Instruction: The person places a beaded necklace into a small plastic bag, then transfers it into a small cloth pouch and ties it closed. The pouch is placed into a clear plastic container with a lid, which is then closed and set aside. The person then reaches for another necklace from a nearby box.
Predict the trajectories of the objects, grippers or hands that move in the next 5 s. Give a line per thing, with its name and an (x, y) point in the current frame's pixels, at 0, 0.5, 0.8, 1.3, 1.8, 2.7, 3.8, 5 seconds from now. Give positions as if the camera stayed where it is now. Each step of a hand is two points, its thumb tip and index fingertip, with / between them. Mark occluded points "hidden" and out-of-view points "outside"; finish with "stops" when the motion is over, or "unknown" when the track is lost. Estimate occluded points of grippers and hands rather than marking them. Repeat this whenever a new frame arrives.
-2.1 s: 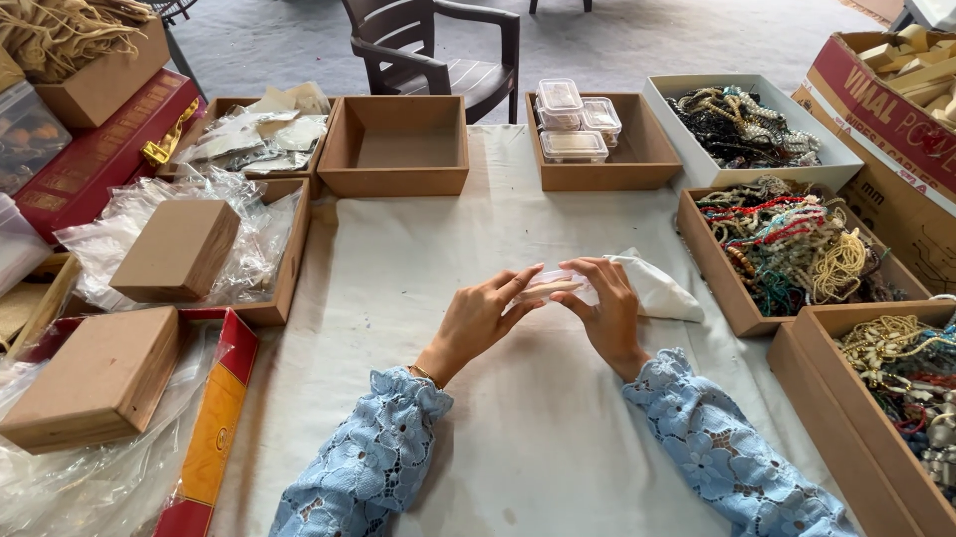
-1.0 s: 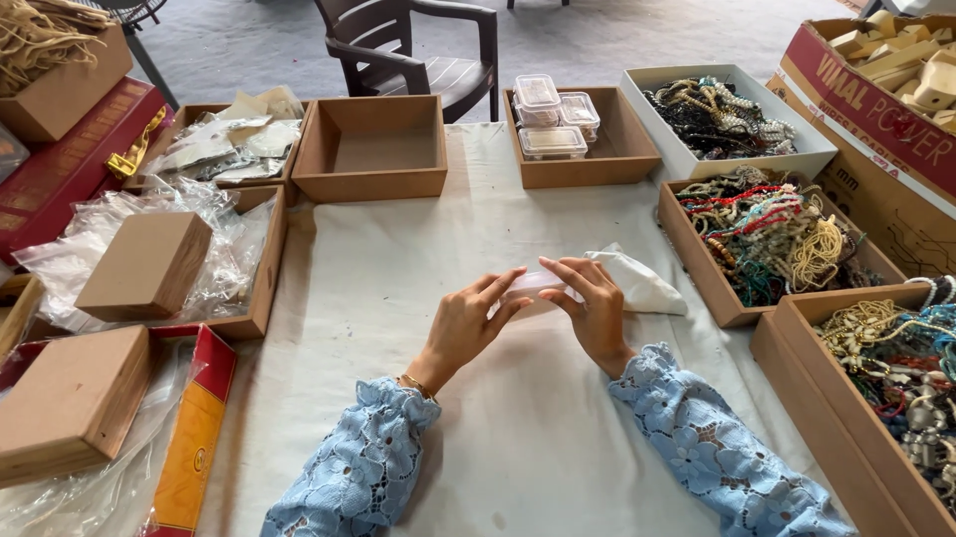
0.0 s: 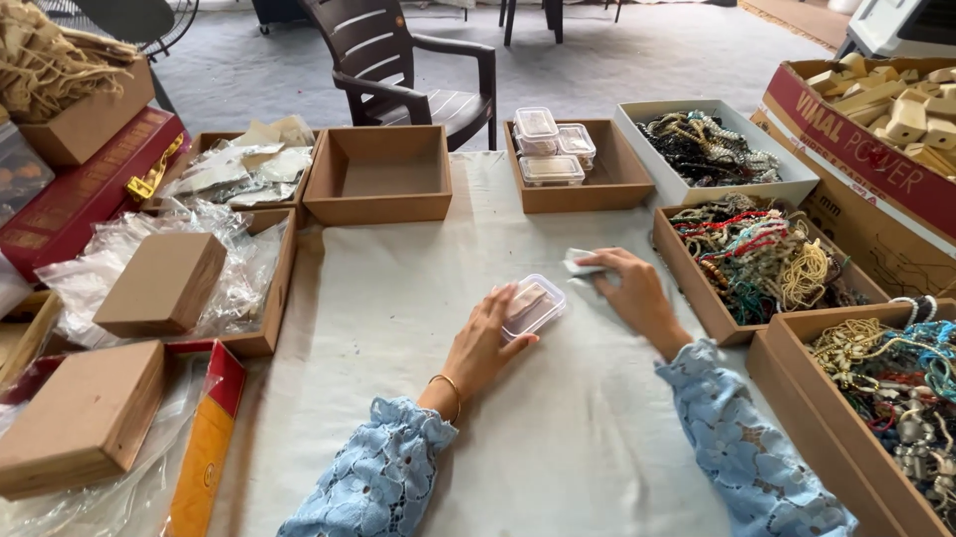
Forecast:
white cloth: (587, 265) (554, 300) (531, 320) (536, 327) (548, 301) (547, 296) (531, 319) (524, 338)
left hand: (535, 338)/(511, 282) (538, 346)/(499, 273) (534, 344)/(504, 283) (526, 352)/(501, 280) (534, 347)/(500, 282) (535, 346)/(501, 282) (532, 347)/(500, 283) (513, 343)/(502, 282)
right hand: (592, 281)/(580, 266) (565, 308)/(546, 287) (544, 324)/(519, 297) (546, 324)/(525, 308) (559, 318)/(535, 296) (559, 312)/(534, 289) (548, 324)/(526, 303) (533, 339)/(510, 317)

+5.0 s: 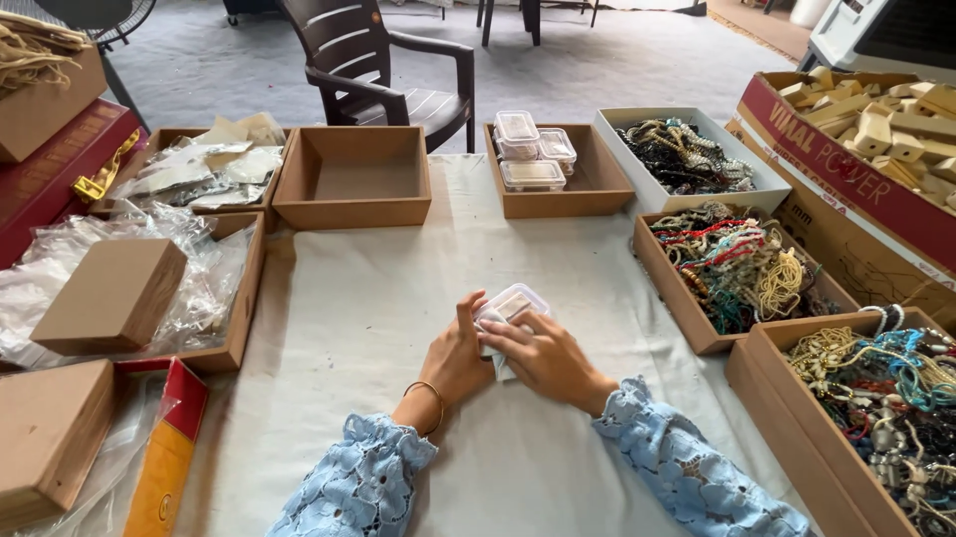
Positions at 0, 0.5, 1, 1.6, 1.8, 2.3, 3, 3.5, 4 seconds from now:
small clear lidded plastic container: (511, 312) (512, 310) (510, 316) (504, 327) (480, 301) (473, 302) (548, 149) (567, 136) (545, 133)
white cloth: (499, 348) (497, 352) (512, 341) (573, 304) (588, 316) stops
left hand: (487, 353)/(475, 291) (484, 354)/(476, 290) (498, 358)/(475, 294) (507, 362)/(472, 299) (498, 330)/(445, 290) (453, 297)/(424, 291) (527, 345)/(493, 299) stops
right hand: (507, 350)/(483, 328) (504, 353)/(479, 330) (515, 348)/(492, 325) (570, 292)/(562, 268) (516, 272)/(525, 252) (487, 284)/(490, 252) (574, 164)/(564, 149) (576, 144)/(575, 138) (553, 160)/(557, 137)

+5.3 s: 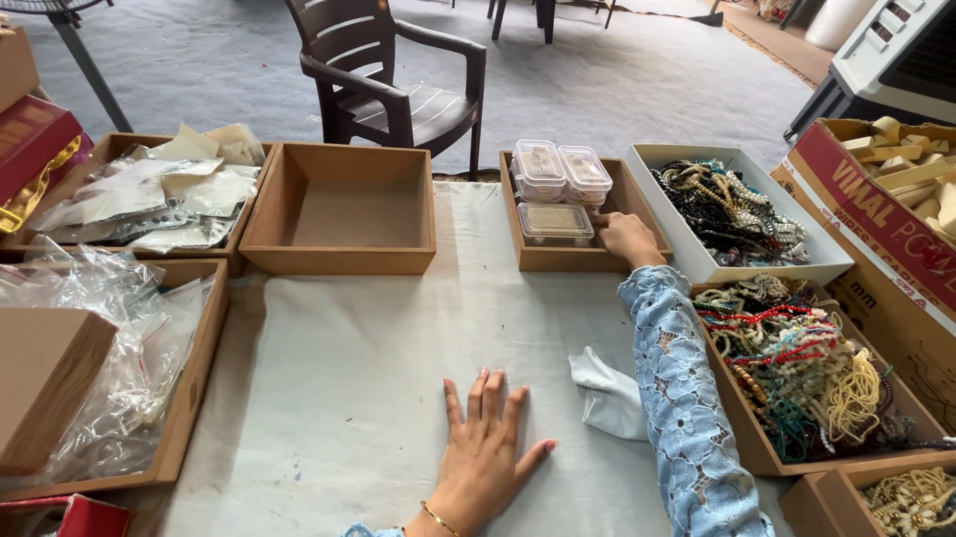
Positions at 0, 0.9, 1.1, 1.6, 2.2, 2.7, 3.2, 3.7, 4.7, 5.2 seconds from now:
left hand: (554, 443)/(518, 387) (556, 442)/(521, 387) (555, 439)/(520, 385) (558, 490)/(538, 423) (546, 479)/(530, 417) (538, 479)/(526, 418) (521, 463)/(509, 405) (519, 454)/(501, 406) (496, 444)/(488, 394) (493, 444)/(485, 397)
right hand: (606, 231)/(592, 219) (610, 212)/(640, 184) (593, 211)/(628, 182) outside outside outside outside outside outside outside

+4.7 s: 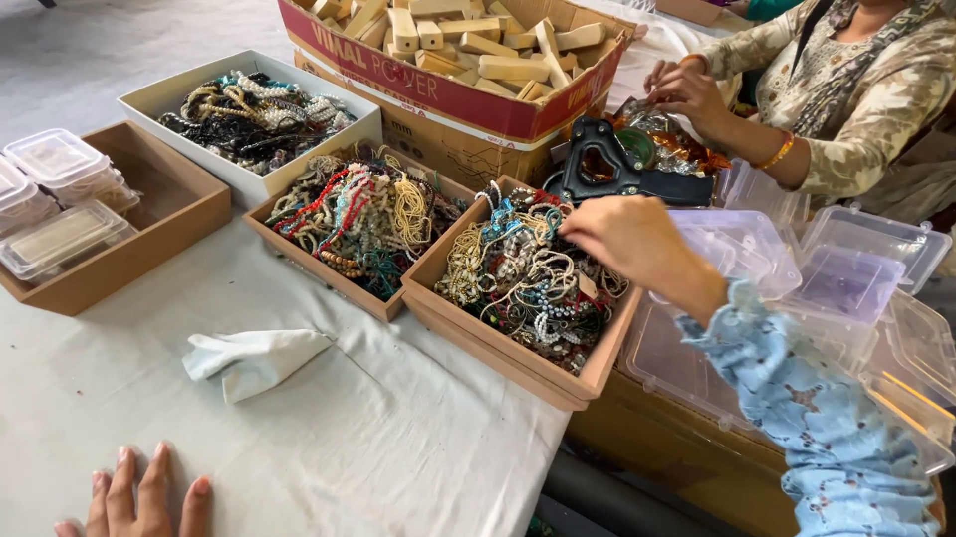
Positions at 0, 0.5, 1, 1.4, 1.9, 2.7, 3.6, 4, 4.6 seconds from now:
cream beaded necklace: (548, 274) (548, 274) (548, 274) (545, 247) (532, 278) (531, 275) (531, 278) (519, 294) (455, 271)
right hand: (564, 246)/(564, 235) (603, 277)/(606, 264) (619, 225)/(609, 221) (574, 204)/(569, 194) (597, 258)/(592, 253) (568, 223)/(577, 215) (601, 126)/(587, 123) (528, 306)/(525, 272) (596, 61)/(588, 58)

